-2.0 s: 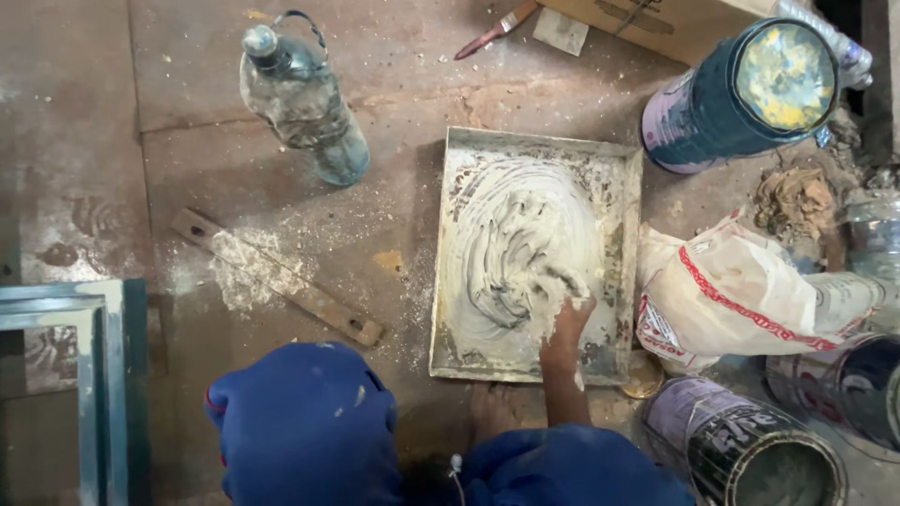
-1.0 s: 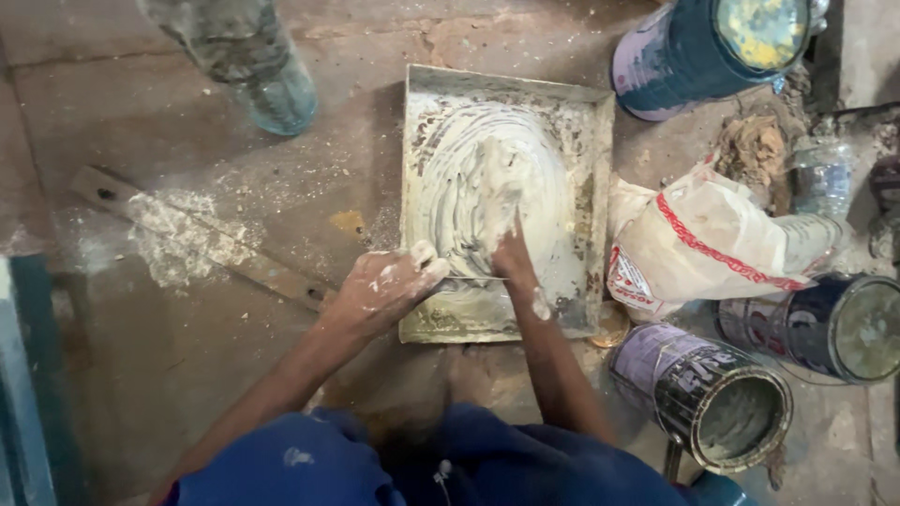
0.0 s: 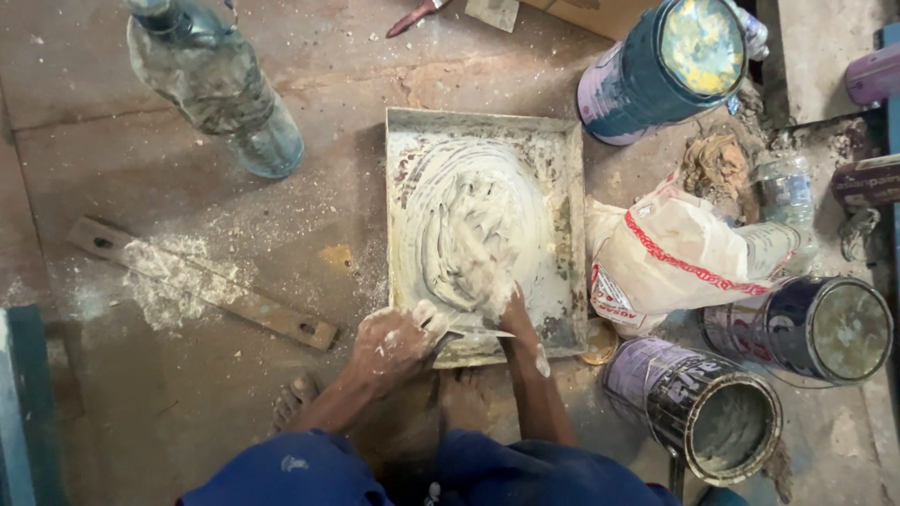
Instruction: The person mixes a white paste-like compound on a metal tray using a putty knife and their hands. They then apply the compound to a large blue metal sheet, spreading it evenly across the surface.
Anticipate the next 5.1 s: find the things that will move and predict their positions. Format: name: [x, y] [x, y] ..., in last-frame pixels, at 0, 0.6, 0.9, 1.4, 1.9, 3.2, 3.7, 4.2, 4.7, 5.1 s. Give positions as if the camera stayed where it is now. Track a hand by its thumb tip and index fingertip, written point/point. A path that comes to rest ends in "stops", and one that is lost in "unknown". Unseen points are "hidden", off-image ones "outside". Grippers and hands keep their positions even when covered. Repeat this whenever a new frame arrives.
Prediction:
metal putty knife: [475, 330] [474, 326] [484, 293] [492, 171] [470, 282] [491, 271] [541, 330] [487, 187] [486, 258] [489, 253]
left hand: [440, 338]/[433, 327] [432, 332]/[433, 320] [437, 306]/[429, 299] [437, 193]/[434, 210] [424, 323]/[426, 307] [439, 293]/[443, 307] [463, 342]/[478, 325] [453, 235]/[438, 211] [455, 256]/[455, 252] [448, 272]/[454, 250]
right hand: [481, 281]/[473, 265] [496, 311]/[495, 283] [509, 311]/[506, 279] [596, 328]/[521, 258] [627, 303]/[604, 244] [655, 237]/[575, 205] [638, 234]/[567, 201] [644, 264]/[566, 222] [627, 265]/[546, 226] [591, 275]/[519, 209]

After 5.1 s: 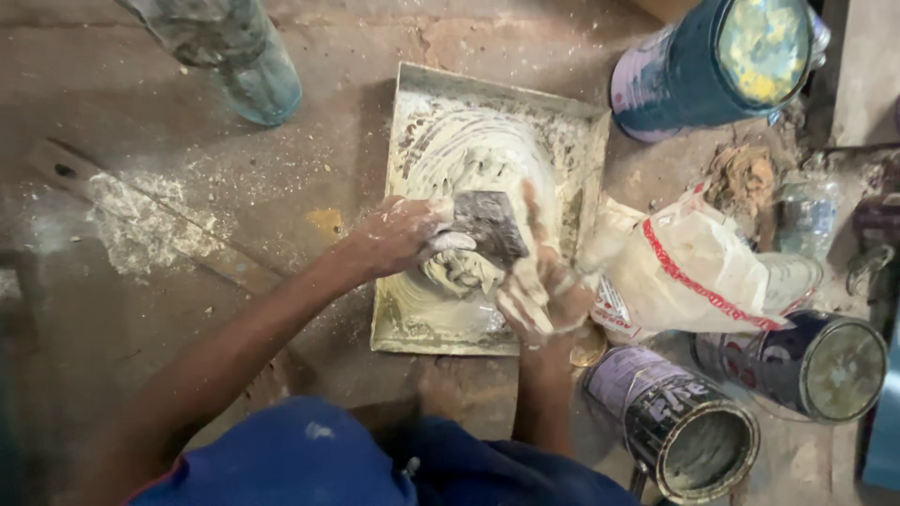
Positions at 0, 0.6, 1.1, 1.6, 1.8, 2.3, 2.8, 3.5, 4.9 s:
metal putty knife: [485, 228] [513, 258] [528, 270] [543, 229] [547, 267] [536, 269] [485, 219] [456, 189] [502, 246]
left hand: [442, 241]/[451, 220] [469, 269]/[473, 244] [472, 266]/[467, 259] [481, 227]/[501, 214] [494, 261]/[501, 244] [510, 263]/[518, 252] [439, 243]/[446, 220] [411, 228]/[414, 189] [452, 264]/[441, 272]
right hand: [582, 270]/[524, 193] [594, 292]/[546, 206] [590, 299]/[577, 296] [643, 326]/[631, 302] [619, 296]/[622, 291] [658, 321]/[626, 269] [520, 274]/[550, 222] [485, 311]/[509, 255] [554, 289]/[552, 209]

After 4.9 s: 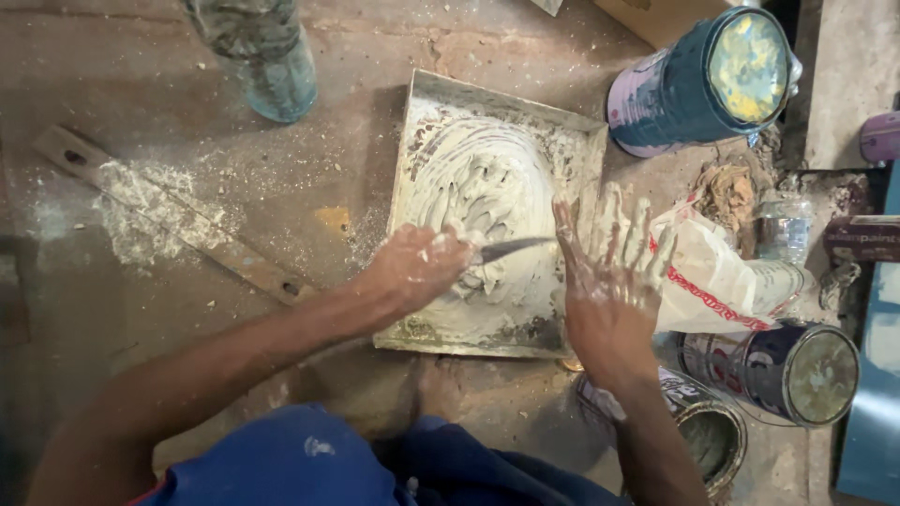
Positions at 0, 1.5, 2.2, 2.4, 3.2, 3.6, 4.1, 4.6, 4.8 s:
metal putty knife: [509, 247] [526, 233] [497, 192] [507, 209] [509, 204] [509, 302] [505, 268] [514, 291] [525, 295]
left hand: [461, 262]/[448, 272] [466, 264]/[483, 226] [452, 229]/[452, 196] [446, 232]/[464, 213] [460, 239]/[472, 212] [491, 285]/[497, 269] [468, 276]/[476, 251] [470, 291]/[465, 274] [474, 297]/[487, 288]
right hand: [560, 288]/[561, 210] [509, 296]/[583, 223] [587, 286]/[600, 223] [651, 307]/[599, 225] [646, 298]/[600, 219] [643, 275]/[596, 221] [588, 288]/[603, 215] [548, 291]/[560, 240] [524, 308]/[553, 275]

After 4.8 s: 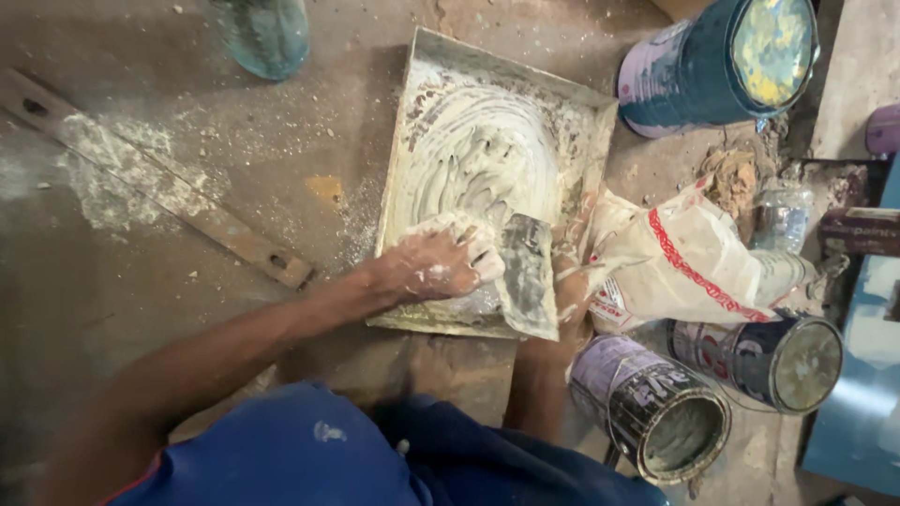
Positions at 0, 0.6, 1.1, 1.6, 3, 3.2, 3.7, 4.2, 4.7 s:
metal putty knife: [525, 274] [513, 157] [524, 229] [524, 252] [532, 253] [528, 255] [528, 259] [516, 216] [511, 250]
left hand: [472, 275]/[485, 266] [469, 186]/[479, 159] [471, 233]/[461, 234] [469, 239]/[475, 209] [436, 256]/[486, 248] [450, 260]/[491, 251] [427, 261]/[481, 254] [447, 249]/[456, 235] [436, 270]/[445, 259]
right hand: [521, 286]/[553, 255] [622, 284]/[562, 207] [596, 303]/[561, 226] [496, 322]/[498, 273] [532, 295]/[592, 210] [548, 268]/[588, 218] [516, 307]/[585, 222] [547, 306]/[625, 246] [506, 335]/[564, 254]

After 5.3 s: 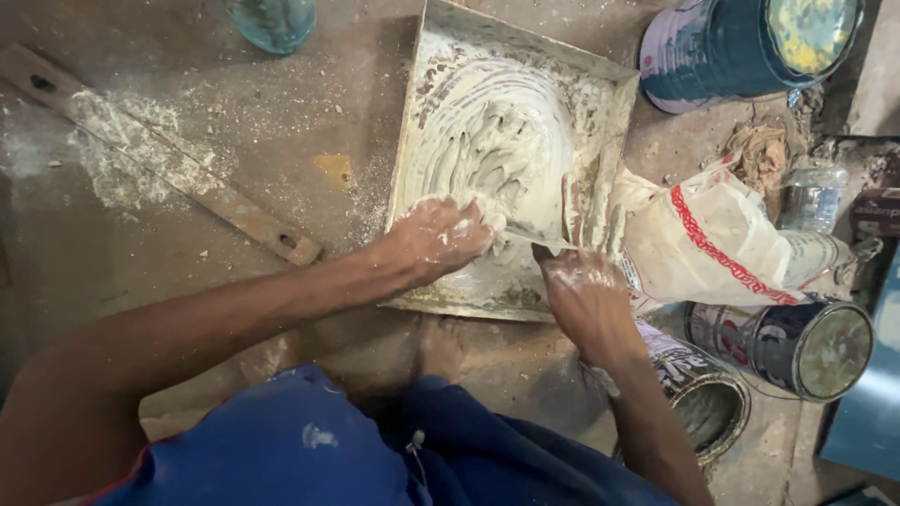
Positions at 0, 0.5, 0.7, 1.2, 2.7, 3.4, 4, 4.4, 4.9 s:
metal putty knife: [534, 236] [529, 194] [540, 223] [530, 198] [540, 246] [520, 179] [509, 189] [486, 189] [543, 202]
left hand: [457, 247]/[480, 228] [449, 214]/[471, 199] [454, 242]/[492, 220] [468, 224]/[474, 208] [488, 248]/[492, 233] [465, 208]/[464, 183] [452, 213]/[462, 191] [428, 195]/[424, 192] [460, 221]/[490, 201]
right hand: [552, 286]/[543, 249] [571, 291]/[575, 237] [587, 276]/[583, 240] [597, 296]/[577, 257] [677, 277]/[646, 187] [632, 280]/[627, 197] [491, 290]/[559, 210] [538, 279]/[536, 231] [593, 266]/[588, 217]

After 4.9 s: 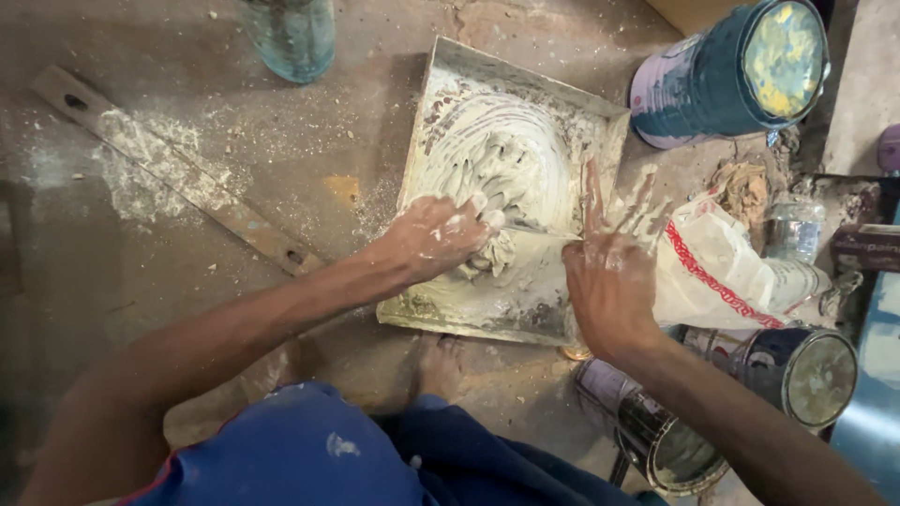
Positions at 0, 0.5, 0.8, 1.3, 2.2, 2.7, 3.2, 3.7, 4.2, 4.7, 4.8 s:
metal putty knife: [537, 229] [540, 230] [533, 211] [535, 216] [532, 217] [536, 269] [550, 270] [531, 180] [519, 211] [503, 220] [501, 214]
left hand: [457, 245]/[486, 227] [453, 248]/[487, 234] [458, 237]/[482, 215] [460, 239]/[479, 219] [464, 246]/[494, 215] [446, 271]/[472, 258] [459, 283]/[493, 268] [493, 228]/[496, 188] [475, 246]/[481, 210] [456, 253]/[461, 217] [455, 241]/[458, 207]
right hand: [586, 293]/[581, 245] [582, 297]/[573, 243] [582, 311]/[569, 251] [605, 290]/[597, 242] [583, 273]/[580, 246] [547, 315]/[526, 289] [567, 338]/[531, 293] [552, 283]/[518, 257] [506, 277]/[555, 212] [604, 269]/[635, 197] [615, 283]/[628, 200]

